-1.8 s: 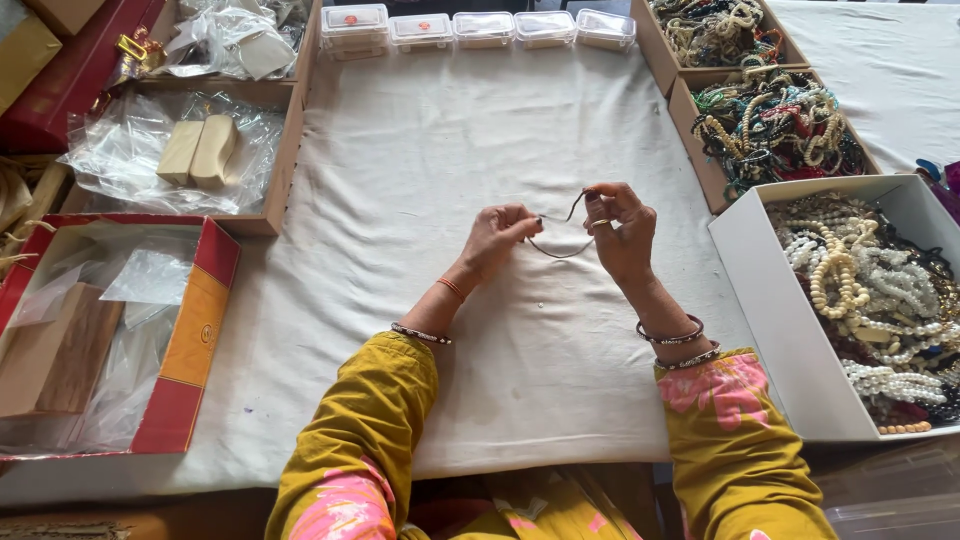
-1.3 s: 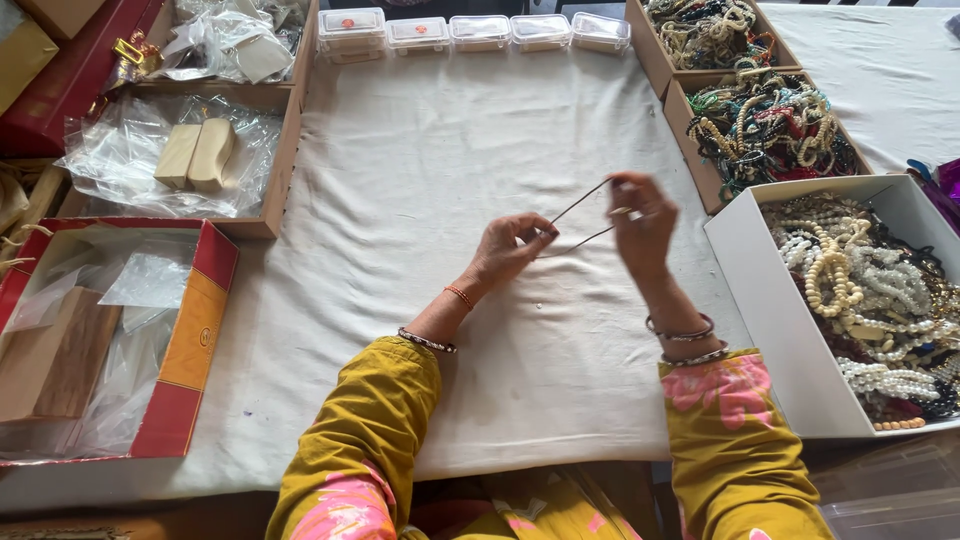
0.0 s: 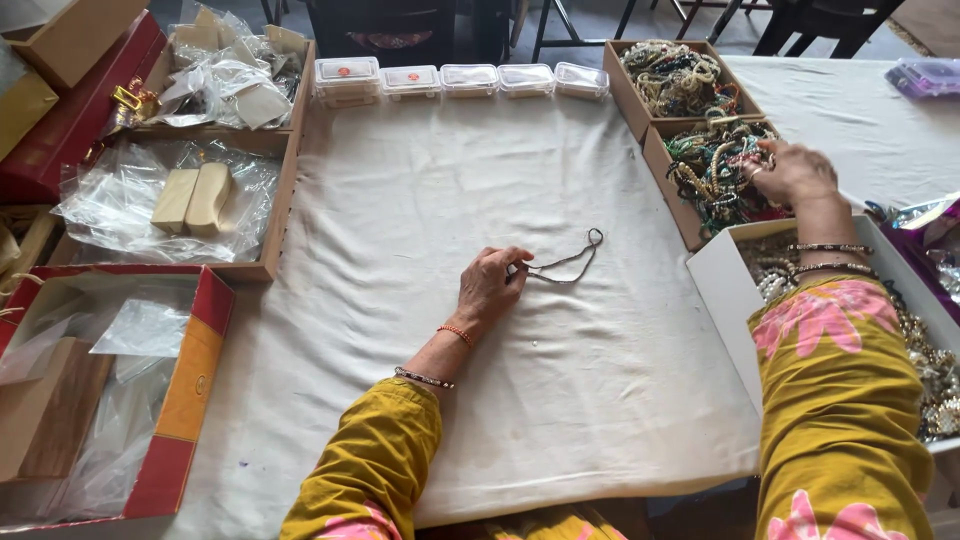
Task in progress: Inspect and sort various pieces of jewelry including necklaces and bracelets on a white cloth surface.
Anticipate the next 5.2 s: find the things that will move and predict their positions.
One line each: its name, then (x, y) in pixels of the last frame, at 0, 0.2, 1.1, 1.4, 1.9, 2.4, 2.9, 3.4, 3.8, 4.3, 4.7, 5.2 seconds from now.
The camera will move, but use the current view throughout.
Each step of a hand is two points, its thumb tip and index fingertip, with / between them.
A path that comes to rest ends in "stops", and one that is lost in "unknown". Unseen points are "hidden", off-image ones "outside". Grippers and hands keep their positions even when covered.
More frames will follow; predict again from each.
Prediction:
thin dark necklace with pendant: (561, 262) (563, 260) (561, 261) (559, 264) (529, 259) (507, 232) (527, 281) (563, 297) (516, 256) (503, 268) (558, 291) (543, 253)
left hand: (522, 269)/(531, 259) (522, 270)/(530, 261) (518, 271)/(529, 263) (516, 255)/(521, 249) (509, 242)/(517, 231) (439, 204)/(437, 183) (517, 247)/(525, 222) (555, 280)/(568, 246) (478, 220)/(480, 198) (480, 218)/(481, 194) (555, 265)/(567, 244) (519, 220)/(525, 190)
right hand: (743, 168)/(762, 144) (721, 186)/(751, 145) (800, 148)/(800, 147) (696, 169)/(673, 160) (554, 272)/(552, 266) (583, 258)/(574, 266) (549, 300)/(547, 293) (582, 252)/(579, 250) (568, 262)/(567, 260) (544, 296)/(543, 292) (572, 266)/(571, 258) (570, 264)/(568, 261)

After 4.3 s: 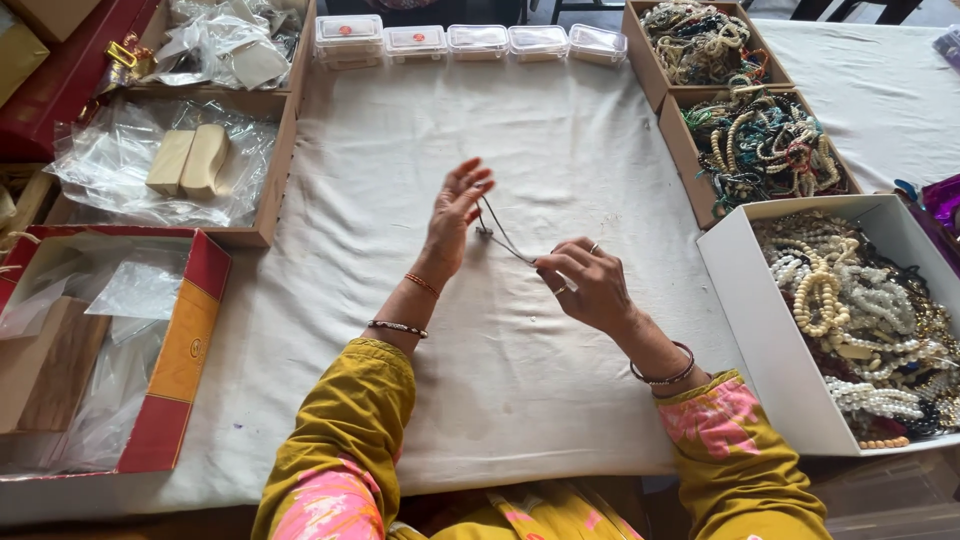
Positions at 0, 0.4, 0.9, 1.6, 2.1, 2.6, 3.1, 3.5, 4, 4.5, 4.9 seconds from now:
thin dark necklace with pendant: (501, 237) (557, 258) (543, 221) (555, 255) (552, 225) (538, 235) (556, 240) (551, 237) (553, 237) (408, 163) (378, 175)
left hand: (479, 185)/(480, 160) (553, 234)/(567, 214) (517, 186)/(525, 155) (551, 235)/(562, 214) (537, 203)/(540, 166) (538, 220)/(542, 195) (560, 250)/(561, 218) (553, 250)/(555, 207) (552, 237)/(549, 206) (411, 164)/(410, 152) (405, 191)/(410, 179)
right hand: (541, 266)/(541, 261) (571, 236)/(570, 228) (569, 234)/(568, 232) (563, 239)/(562, 228) (554, 250)/(551, 244) (552, 250)/(547, 240) (562, 245)/(558, 231) (554, 249)/(546, 244) (567, 238)/(557, 240) (567, 233)/(558, 232) (561, 236)/(554, 240)

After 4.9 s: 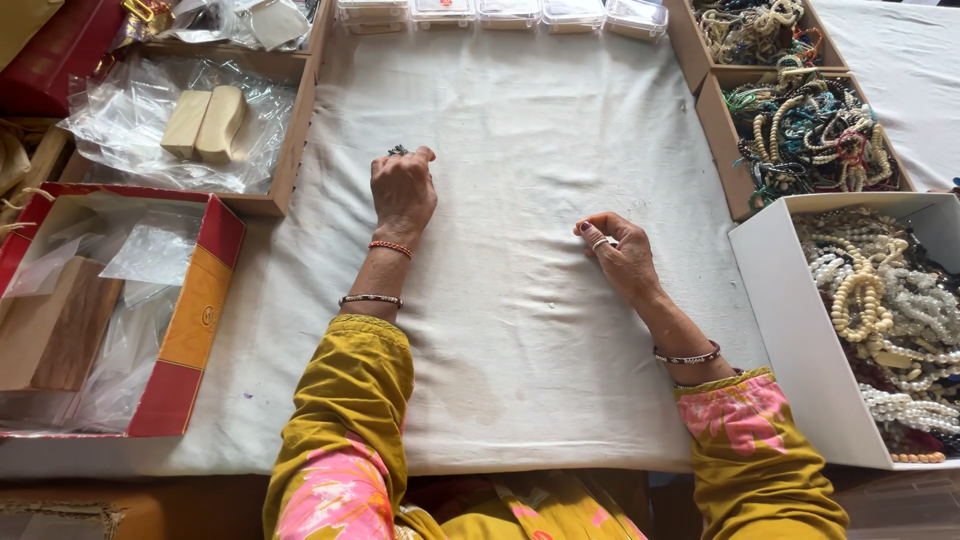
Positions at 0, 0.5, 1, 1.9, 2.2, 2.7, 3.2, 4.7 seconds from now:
thin dark necklace with pendant: (398, 152) (399, 174) stops
dark grey beaded necklace: hidden hidden hidden hidden (664, 215) (575, 256) (564, 210) (542, 216)
green beaded necklace: hidden hidden hidden hidden (703, 244) (671, 243) stops
left hand: (425, 169)/(431, 157) (450, 159)/(449, 154) (538, 237)/(539, 238) (539, 236)/(540, 237) (541, 236)/(544, 232) (565, 244)/(566, 247) (505, 171)/(512, 190) (533, 179)/(545, 167)
right hand: (584, 225)/(576, 228) (581, 229)/(576, 230) (637, 204)/(644, 194) (755, 146)/(766, 149) (601, 208)/(613, 203) (586, 222)/(582, 219) (625, 197)/(621, 201) (559, 243)/(558, 226)

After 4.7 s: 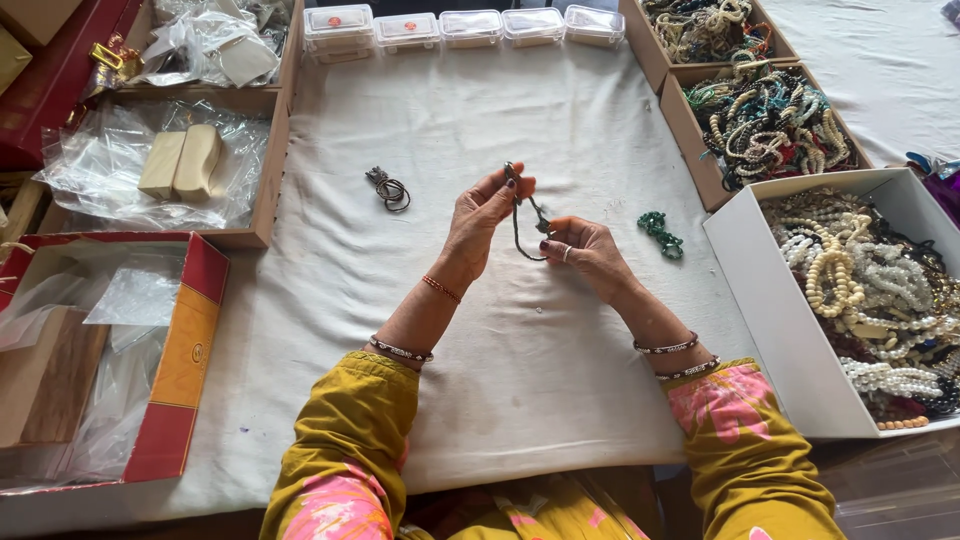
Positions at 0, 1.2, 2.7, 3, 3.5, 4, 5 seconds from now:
dark grey beaded necklace: (525, 219) (537, 248) (545, 241) (601, 152) (594, 149) (609, 159) (609, 159)
green beaded necklace: (660, 234) (660, 234) (660, 234) (660, 234) (660, 234) (660, 234) (542, 238)
left hand: (513, 183)/(524, 171) (550, 232)/(545, 245) (538, 222)/(541, 215) (548, 234)/(540, 197) (543, 240)/(545, 209) (543, 240)/(547, 218) (530, 218)/(537, 214)
right hand: (545, 244)/(542, 228) (557, 226)/(555, 216) (563, 233)/(559, 242) (605, 159)/(598, 154) (603, 163)/(598, 155) (655, 195)/(658, 192) (565, 223)/(557, 209)

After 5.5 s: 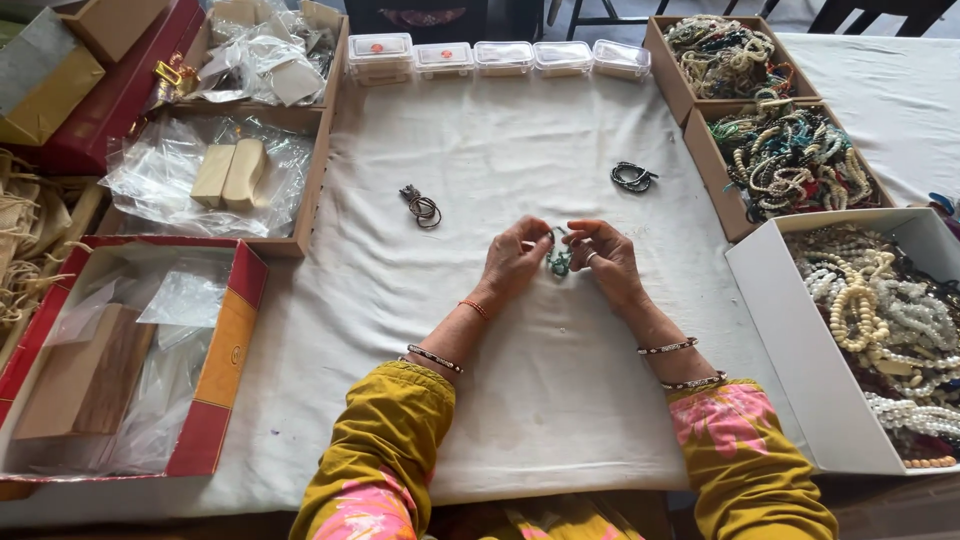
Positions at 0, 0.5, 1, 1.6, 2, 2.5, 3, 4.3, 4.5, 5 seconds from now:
green beaded necklace: (558, 258) (529, 222) (572, 243) (523, 220) (536, 247) (574, 253) (533, 224) (549, 226) (550, 225) (556, 235)
left hand: (550, 237)/(550, 234) (484, 192)/(489, 195) (551, 231)/(562, 233) (485, 189)/(489, 168) (527, 213)/(522, 185) (565, 245)/(575, 250) (509, 196)/(517, 173) (539, 215)/(552, 208) (542, 217)/(549, 202) (551, 231)/(556, 221)
right hand: (579, 251)/(571, 226) (574, 244)/(577, 229) (556, 254)/(559, 225) (555, 257)/(558, 248) (561, 250)/(563, 244) (584, 230)/(584, 224) (552, 258)/(552, 248) (558, 251)/(561, 239) (559, 249)/(563, 230) (564, 250)/(563, 238)

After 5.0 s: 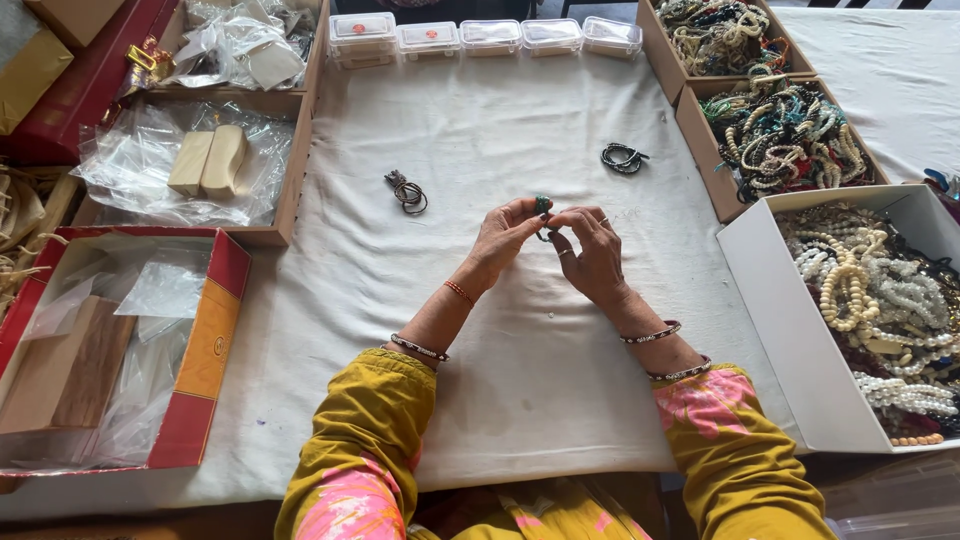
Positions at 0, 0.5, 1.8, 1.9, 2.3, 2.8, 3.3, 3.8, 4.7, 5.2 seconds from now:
green beaded necklace: (543, 218) (538, 219) (540, 225) (541, 225) (542, 231) (551, 231) (567, 219) (654, 205) (654, 215) (654, 215)
left hand: (543, 215)/(548, 205) (547, 233)/(545, 220) (538, 224)/(538, 203) (539, 230)/(541, 206) (536, 236)/(538, 207) (540, 239)/(542, 212) (541, 236)/(543, 214) (538, 235)/(544, 221) (542, 238)/(548, 230) (542, 242)/(547, 234)
right hand: (556, 234)/(554, 222) (550, 232)/(558, 217) (546, 238)/(541, 224) (544, 242)/(540, 213) (547, 235)/(544, 236) (557, 232)/(556, 231) (576, 216)/(570, 216) (655, 209)/(665, 201) (668, 187)/(675, 190) (687, 173)/(682, 171)

